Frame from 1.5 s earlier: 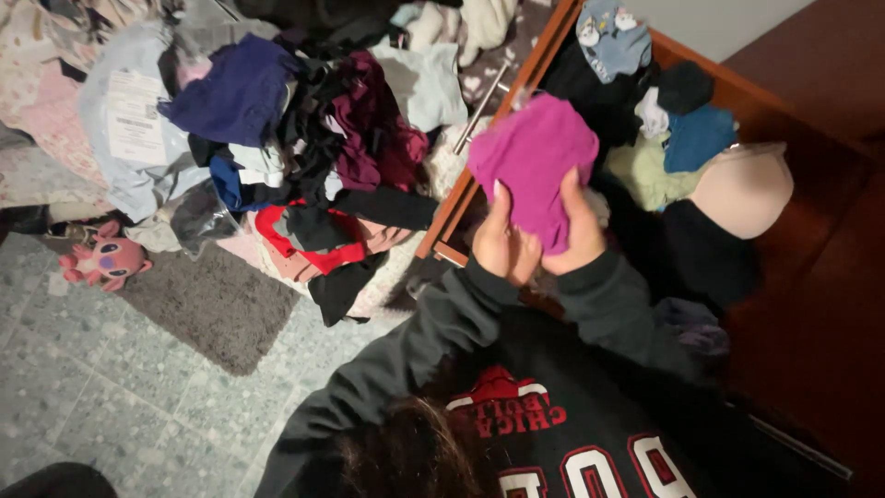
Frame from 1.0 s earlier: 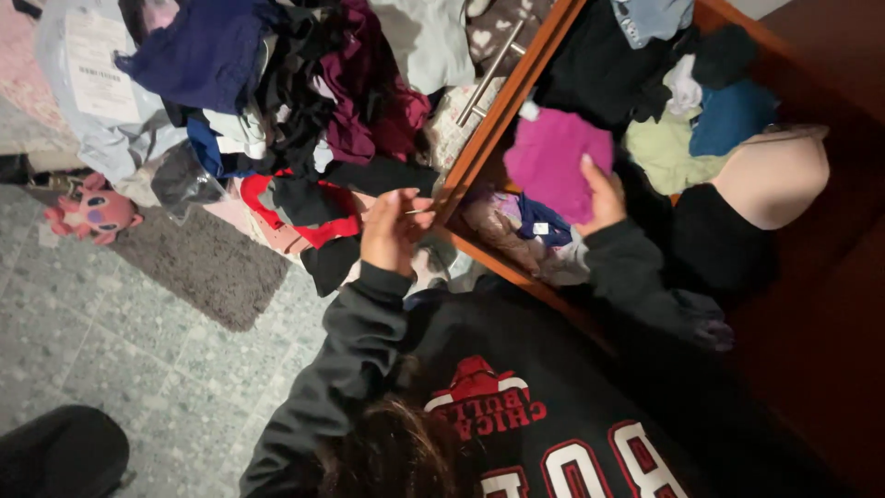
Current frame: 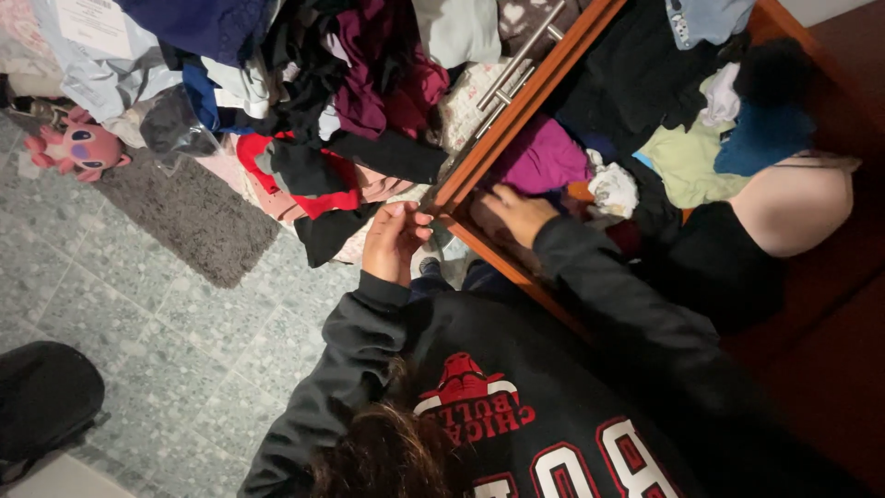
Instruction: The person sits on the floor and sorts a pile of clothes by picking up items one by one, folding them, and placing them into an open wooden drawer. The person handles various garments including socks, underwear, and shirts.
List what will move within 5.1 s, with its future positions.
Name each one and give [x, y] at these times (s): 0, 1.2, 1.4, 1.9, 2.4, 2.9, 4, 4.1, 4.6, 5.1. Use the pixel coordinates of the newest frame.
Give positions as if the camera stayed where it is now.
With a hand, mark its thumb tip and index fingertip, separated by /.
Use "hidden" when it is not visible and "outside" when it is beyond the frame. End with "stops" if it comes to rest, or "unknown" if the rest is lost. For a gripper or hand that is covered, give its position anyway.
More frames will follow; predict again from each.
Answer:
crumpled white garment: [613, 188] [613, 188] [592, 169] [534, 139] [557, 147] stops
navy blue underwear: [553, 217] [553, 217] [553, 217] [553, 217] [553, 217] [557, 211] [562, 228] [551, 224] [492, 206] [506, 220]
black underwear: [653, 201] [653, 201] [653, 201] [653, 201] [653, 201] [653, 201] [653, 201] [653, 201] [653, 201] [631, 189]
left hand: [397, 211]/[410, 207] [400, 211]/[411, 206] [406, 210]/[418, 205] [414, 211]/[427, 209] [406, 212]/[418, 209] [449, 213]/[460, 209] [543, 218]/[552, 202] [520, 222]/[540, 189] [471, 214]/[478, 188] [485, 222]/[491, 204]
right hand: [509, 217]/[489, 196] [524, 191]/[520, 168] [586, 197]/[603, 162] [558, 160]/[550, 122] [575, 207]/[578, 183] [556, 240]/[567, 203] [542, 262]/[558, 210] [539, 248]/[540, 219] [477, 234]/[499, 208] [617, 211]/[633, 195]

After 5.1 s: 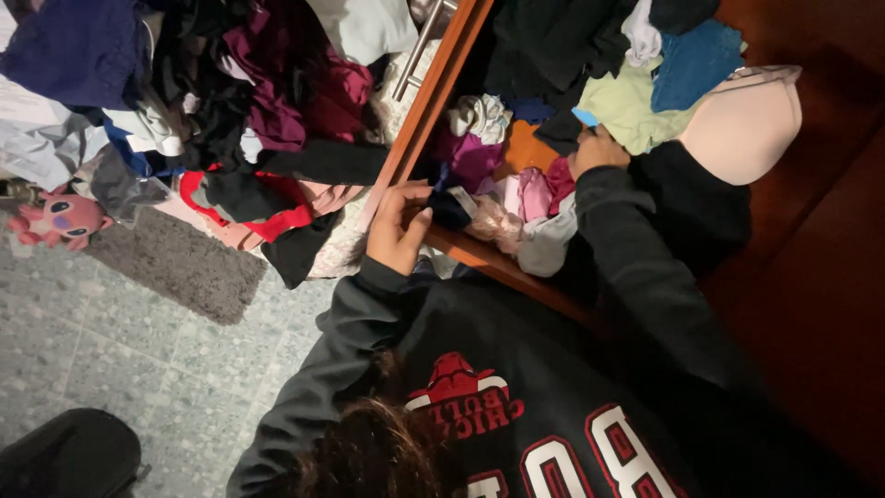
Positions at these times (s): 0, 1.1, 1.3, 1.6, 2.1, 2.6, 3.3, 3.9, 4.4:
black underwear: [570, 134] [482, 176] [499, 184] [507, 154] [528, 164] [425, 197] [480, 216] [455, 140] [483, 179]
left hand: [426, 215]/[425, 194] [427, 155]/[479, 134] [440, 152]/[473, 138] [389, 141]/[394, 118] [444, 176]/[449, 156] [369, 159]/[413, 147] [445, 237]/[457, 213] [447, 174]/[420, 83] [419, 156]/[433, 108]
right hand: [570, 156]/[583, 135] [567, 159]/[522, 137] [552, 164]/[515, 149] [651, 129]/[611, 103] [556, 181]/[545, 151] [450, 257]/[443, 233] [557, 198]/[564, 181] [488, 256]/[480, 177] [505, 253]/[518, 150]

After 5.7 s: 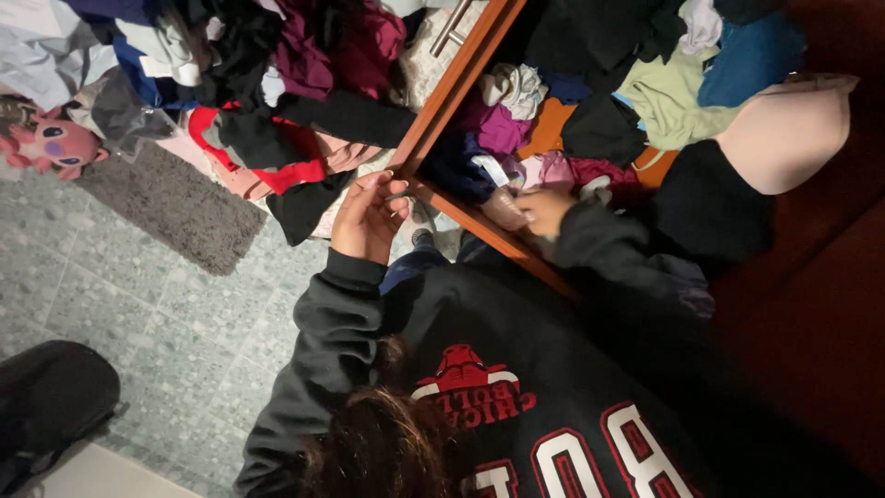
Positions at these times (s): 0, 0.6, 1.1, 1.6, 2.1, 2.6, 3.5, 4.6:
peach lace underwear: [506, 209] [538, 180] [547, 163] [609, 177] [520, 209] [438, 153] [425, 148] [513, 152]
left hand: [369, 186]/[383, 178] [518, 197]/[511, 137] [503, 175]/[505, 112] [521, 199]/[528, 172] [462, 140]/[452, 151] [280, 72]/[319, 36] [366, 136]/[348, 22] [383, 86]/[384, 58]
right hand: [529, 216]/[514, 201] [579, 212]/[550, 146] [593, 163]/[579, 135] [663, 133]/[669, 118] [616, 181]/[615, 171] [583, 150]/[583, 98] [502, 200]/[477, 105] [606, 154]/[617, 86]

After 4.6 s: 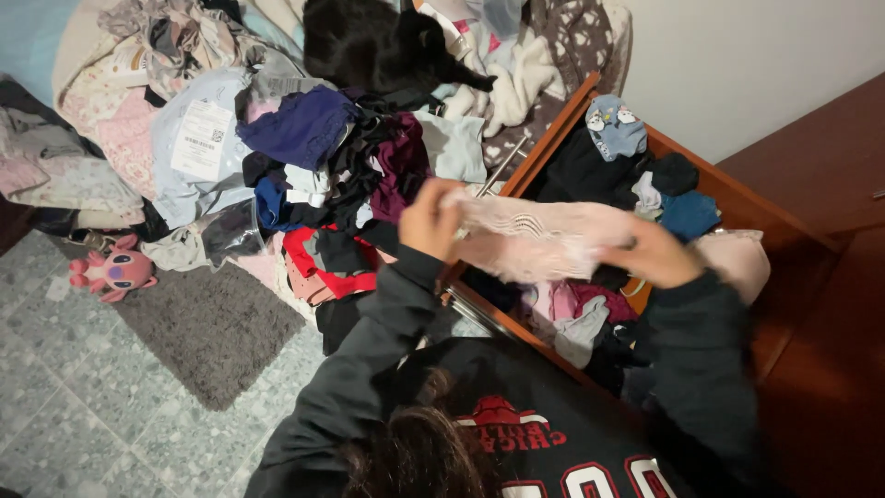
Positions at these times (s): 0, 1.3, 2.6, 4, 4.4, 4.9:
peach lace underwear: [536, 238] [523, 245] [517, 234] [538, 275] [507, 217] [592, 255]
left hand: [456, 202]/[458, 188] [392, 231]/[404, 214] [491, 222]/[498, 218] [524, 263]/[542, 251] [480, 214]/[509, 203] [458, 253]/[476, 257]
right hand: [597, 254]/[597, 218] [649, 230]/[641, 220] [536, 237]/[537, 232] [548, 258]/[540, 242] [585, 244]/[568, 226] [604, 266]/[588, 250]

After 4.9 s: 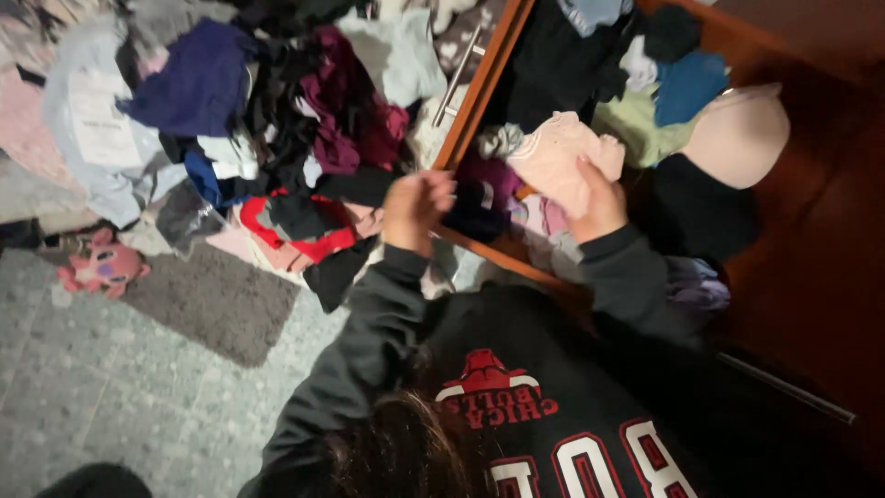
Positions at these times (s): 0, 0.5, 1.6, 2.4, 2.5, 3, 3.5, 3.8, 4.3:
peach lace underwear: [563, 160] [469, 180] [497, 176] stops
pink underwear: [539, 216] [539, 216] [539, 216] [539, 216] [539, 216] [539, 209] [541, 209] [544, 211] [509, 184]
left hand: [412, 179]/[436, 176] [371, 228]/[383, 224] [469, 249]/[465, 212] [469, 252]/[466, 216] stops
right hand: [584, 157]/[565, 139] [467, 196]/[469, 192] [570, 154]/[560, 139] [622, 168]/[616, 161] [614, 170]/[610, 162] [535, 232]/[543, 196] [546, 220]/[553, 193] [554, 224]/[560, 206] [513, 190]/[506, 174]

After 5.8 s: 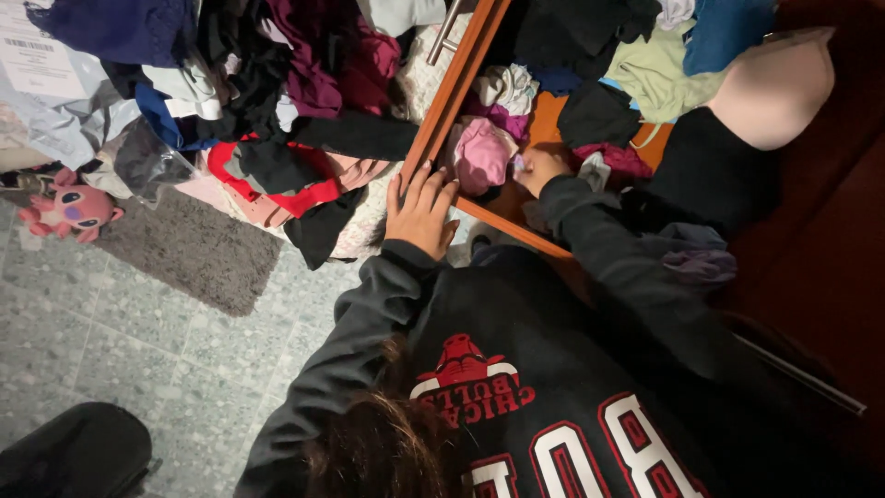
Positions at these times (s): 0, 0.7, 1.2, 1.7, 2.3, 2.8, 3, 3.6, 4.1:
pale pink patterned underwear: hidden [556, 211] [558, 191] [528, 160] [490, 140] [506, 182] [484, 148] [483, 170] [490, 167]
light grey sock: [595, 170] [578, 215] [605, 207] [621, 228] [649, 134] [674, 158] [679, 173] [520, 122] [522, 113]
left hand: [454, 225]/[453, 183] [456, 227]/[456, 184] [529, 220]/[515, 174] [500, 156]/[511, 146] [463, 136]/[468, 103] [506, 150]/[511, 135] [527, 171]/[533, 158] [494, 210]/[485, 181] [490, 200]/[482, 179]
right hand: [514, 178]/[525, 163] [590, 207]/[574, 195] [607, 195]/[601, 186] [643, 213]/[643, 207] [671, 144]/[669, 130] [699, 152]/[691, 145] [697, 166]/[691, 163] [537, 124]/[530, 119] [566, 176]/[568, 148]

